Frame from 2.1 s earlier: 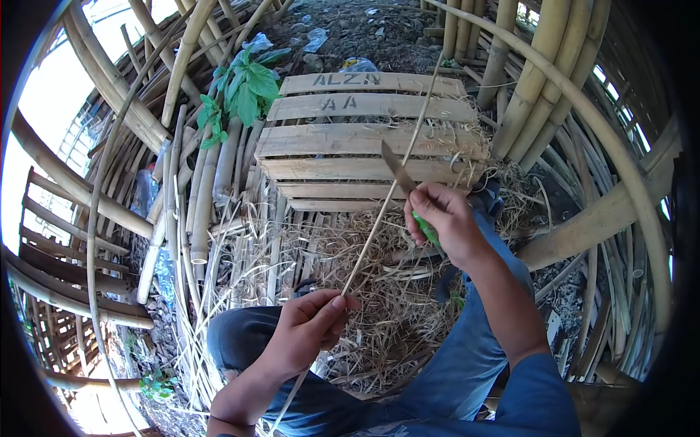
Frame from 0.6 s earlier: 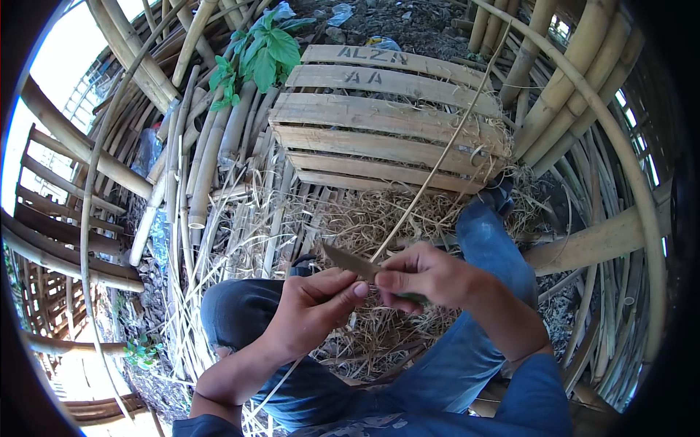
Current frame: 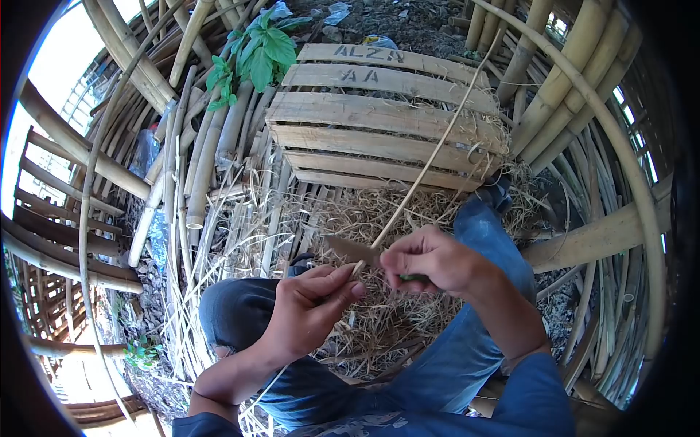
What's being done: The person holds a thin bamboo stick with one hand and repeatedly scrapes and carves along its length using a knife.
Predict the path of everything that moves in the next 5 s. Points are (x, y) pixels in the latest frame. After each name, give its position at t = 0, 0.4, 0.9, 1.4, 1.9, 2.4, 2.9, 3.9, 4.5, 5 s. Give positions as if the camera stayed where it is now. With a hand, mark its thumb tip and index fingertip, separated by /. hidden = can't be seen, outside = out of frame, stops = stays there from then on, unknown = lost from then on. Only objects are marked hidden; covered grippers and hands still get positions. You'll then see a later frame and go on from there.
thin bamboo stick: (388, 227) (397, 233) (391, 227) (385, 227) (395, 222) (377, 215) (376, 221) (378, 225) (373, 225) (381, 218)
green-handled knife: (377, 260) (374, 275) (391, 250) (419, 221) (433, 193) (371, 265) (394, 217) (411, 193) (399, 214) (377, 244)
left hand: (360, 288)/(361, 273) (364, 295)/(366, 282) (358, 291)/(360, 276) (352, 290)/(354, 275) (342, 292)/(355, 280) (337, 281)/(352, 273) (340, 285)/(348, 279) stops
right hand: (382, 254)/(394, 285) (378, 271)/(393, 300) (394, 246)/(407, 275) (425, 215)/(433, 245) (442, 190)/(443, 223) (369, 271)/(386, 271) (385, 229)/(407, 242) (401, 207)/(416, 224) (387, 225)/(403, 240) (379, 239)/(394, 252)

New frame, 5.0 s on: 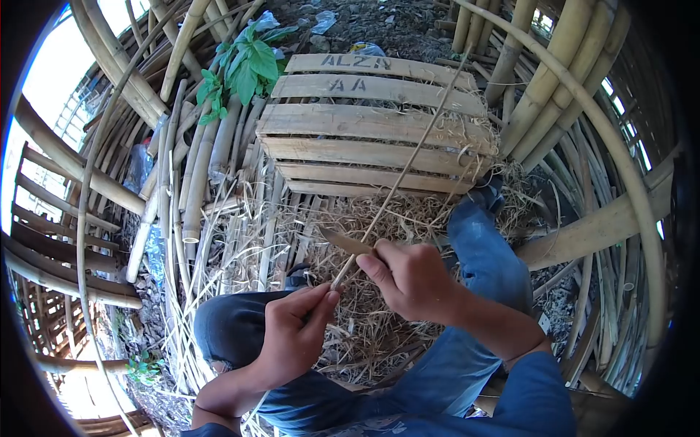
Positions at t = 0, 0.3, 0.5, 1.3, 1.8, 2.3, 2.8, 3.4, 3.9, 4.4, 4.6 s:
thin bamboo stick: (372, 226) (372, 219) (369, 226) (369, 221) (367, 223) (374, 226) (371, 226) (372, 221) (374, 220) (385, 225) (386, 223)
green-handled knife: (370, 252) (374, 238) (397, 200) (370, 249) (396, 210) (392, 225) (390, 217) (411, 188) (418, 183) (457, 144) (460, 144)
left hand: (333, 298)/(339, 289) (332, 297)/(338, 292) (333, 300)/(338, 296) (331, 294)/(343, 294) (330, 297)/(342, 297) (332, 299)/(345, 301) (334, 298)/(348, 302) (332, 301)/(343, 304) (330, 305)/(342, 310) (332, 311)/(343, 317) (331, 316)/(342, 322)
right hand: (371, 247)/(387, 259) (375, 239)/(385, 251) (388, 211)/(397, 235) (364, 254)/(387, 260) (381, 225)/(399, 239) (393, 226)/(404, 239) (388, 224)/(406, 238) (407, 199)/(418, 215) (421, 180)/(426, 199) (453, 147)/(457, 179) (457, 144)/(460, 171)

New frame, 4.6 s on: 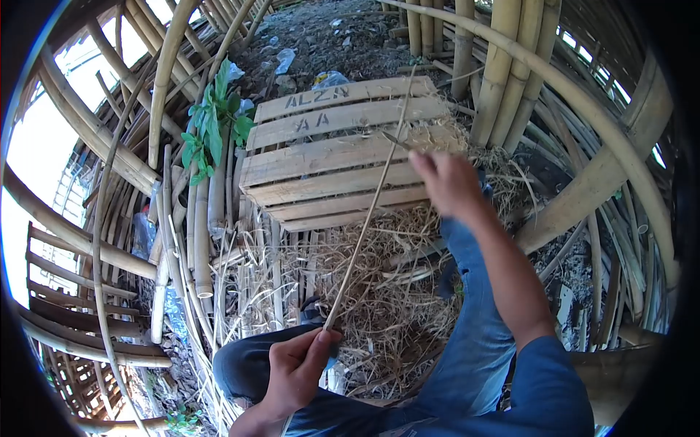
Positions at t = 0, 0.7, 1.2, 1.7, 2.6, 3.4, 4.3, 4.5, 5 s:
thin bamboo stick: (359, 246) (352, 249) (333, 235) (321, 254) (329, 256) (332, 253) (335, 248) (342, 252) (351, 243)
green-handled knife: (415, 153) (401, 160) (447, 134) (337, 266) (342, 234) (343, 239) (346, 216) (371, 165) (377, 161)
left hand: (325, 337)/(339, 341) (322, 333)/(335, 337) (305, 329)/(321, 333) (311, 300)/(336, 306) (319, 311)/(343, 318) (324, 317)/(343, 322) (325, 320)/(341, 323) (329, 324)/(344, 328) (334, 337)/(346, 339)
right hand: (409, 155)/(424, 178) (400, 157)/(416, 166) (439, 127)/(445, 146) (328, 273)/(356, 263) (327, 252)/(365, 237) (339, 230)/(370, 227) (343, 219)/(372, 213) (361, 179)/(385, 183) (374, 159)/(400, 168)

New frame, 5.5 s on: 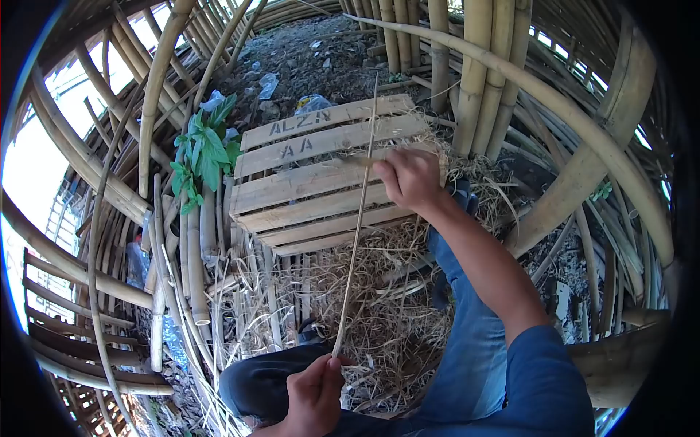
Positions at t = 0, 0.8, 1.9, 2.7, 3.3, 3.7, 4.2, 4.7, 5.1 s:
thin bamboo stick: (354, 253) (337, 257) (361, 258) (336, 259) (340, 263) (348, 269) (347, 278) (358, 275) (370, 270)
green-handled knife: (378, 164) (399, 137) (400, 144) (362, 231) (338, 294) (348, 297) (358, 270) (365, 266) (405, 189)
left hand: (338, 362)/(355, 372) (318, 354)/(336, 361) (332, 361)/(345, 366) (321, 339)/(342, 342) (319, 339)/(342, 349) (324, 340)/(346, 354) (327, 344)/(347, 356) (332, 347)/(351, 359) (335, 357)/(353, 370)
right hand: (381, 154)/(396, 165) (399, 138)/(407, 150) (403, 141)/(410, 153) (362, 215)/(345, 247) (337, 293)/(347, 299) (346, 297)/(351, 307) (361, 272)/(363, 282) (371, 257)/(370, 268) (410, 193)/(412, 200)

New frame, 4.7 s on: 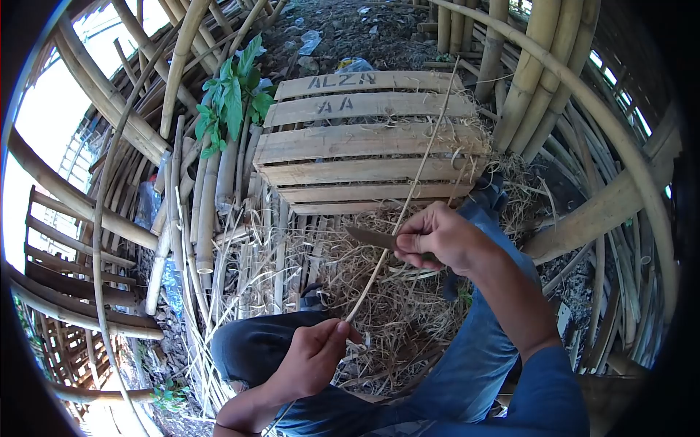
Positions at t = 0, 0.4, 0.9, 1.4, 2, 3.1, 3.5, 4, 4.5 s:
thin bamboo stick: (386, 251) (400, 249) (383, 247) (387, 246) (399, 249) (370, 230) (379, 236) (369, 245) (377, 251)
green-handled knife: (396, 244) (452, 170) (401, 240) (409, 226) (450, 181) (376, 242) (382, 258) (404, 207) (429, 190)
left hand: (344, 324)/(360, 340) (345, 336)/(360, 353) (343, 327)/(352, 337) (347, 334)/(354, 340) (350, 340)/(356, 345) (335, 317)/(339, 323) (339, 322)/(346, 322) (339, 323)/(346, 325) (343, 329)/(343, 343)
right hand: (404, 235)/(401, 246) (456, 176)/(457, 183) (403, 242)/(404, 250) (421, 224)/(422, 232) (451, 194)/(451, 198) (380, 239)/(380, 253) (385, 254)/(384, 263) (409, 218)/(406, 225) (426, 197)/(426, 206)

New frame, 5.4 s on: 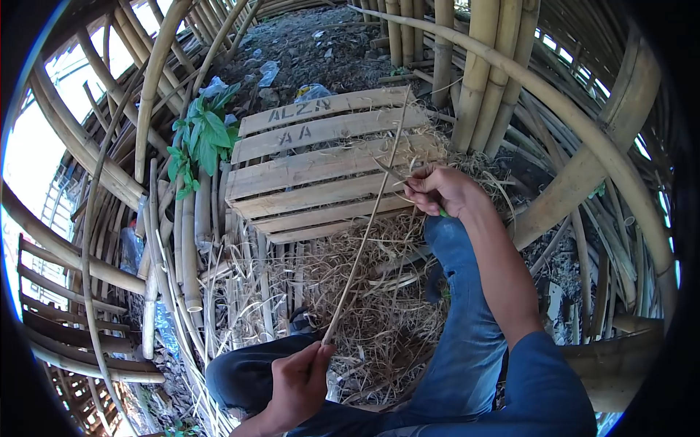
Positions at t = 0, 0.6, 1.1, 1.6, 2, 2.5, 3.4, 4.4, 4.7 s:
thin bamboo stick: (358, 260) (331, 261) (339, 259) (343, 265) (337, 269) (339, 269) (331, 270) (356, 266) (357, 266)
green-handled knife: (408, 182) (346, 286) (351, 274) (355, 259) (362, 232) (361, 230) (351, 251) (392, 191) (395, 201)
left hand: (328, 350)/(329, 362) (316, 330)/(315, 330) (322, 333)/(320, 332) (326, 337)/(325, 339) (325, 338)/(323, 344) (326, 340)/(325, 345) (323, 336)/(321, 342) (332, 345)/(329, 352) (333, 347)/(330, 355)
right hand: (413, 176)/(412, 182) (348, 272)/(351, 281) (356, 267)/(359, 276) (356, 253)/(359, 264) (360, 242)/(362, 252) (361, 240)/(361, 250) (355, 250)/(354, 258) (393, 201)/(392, 208) (400, 197)/(398, 204)

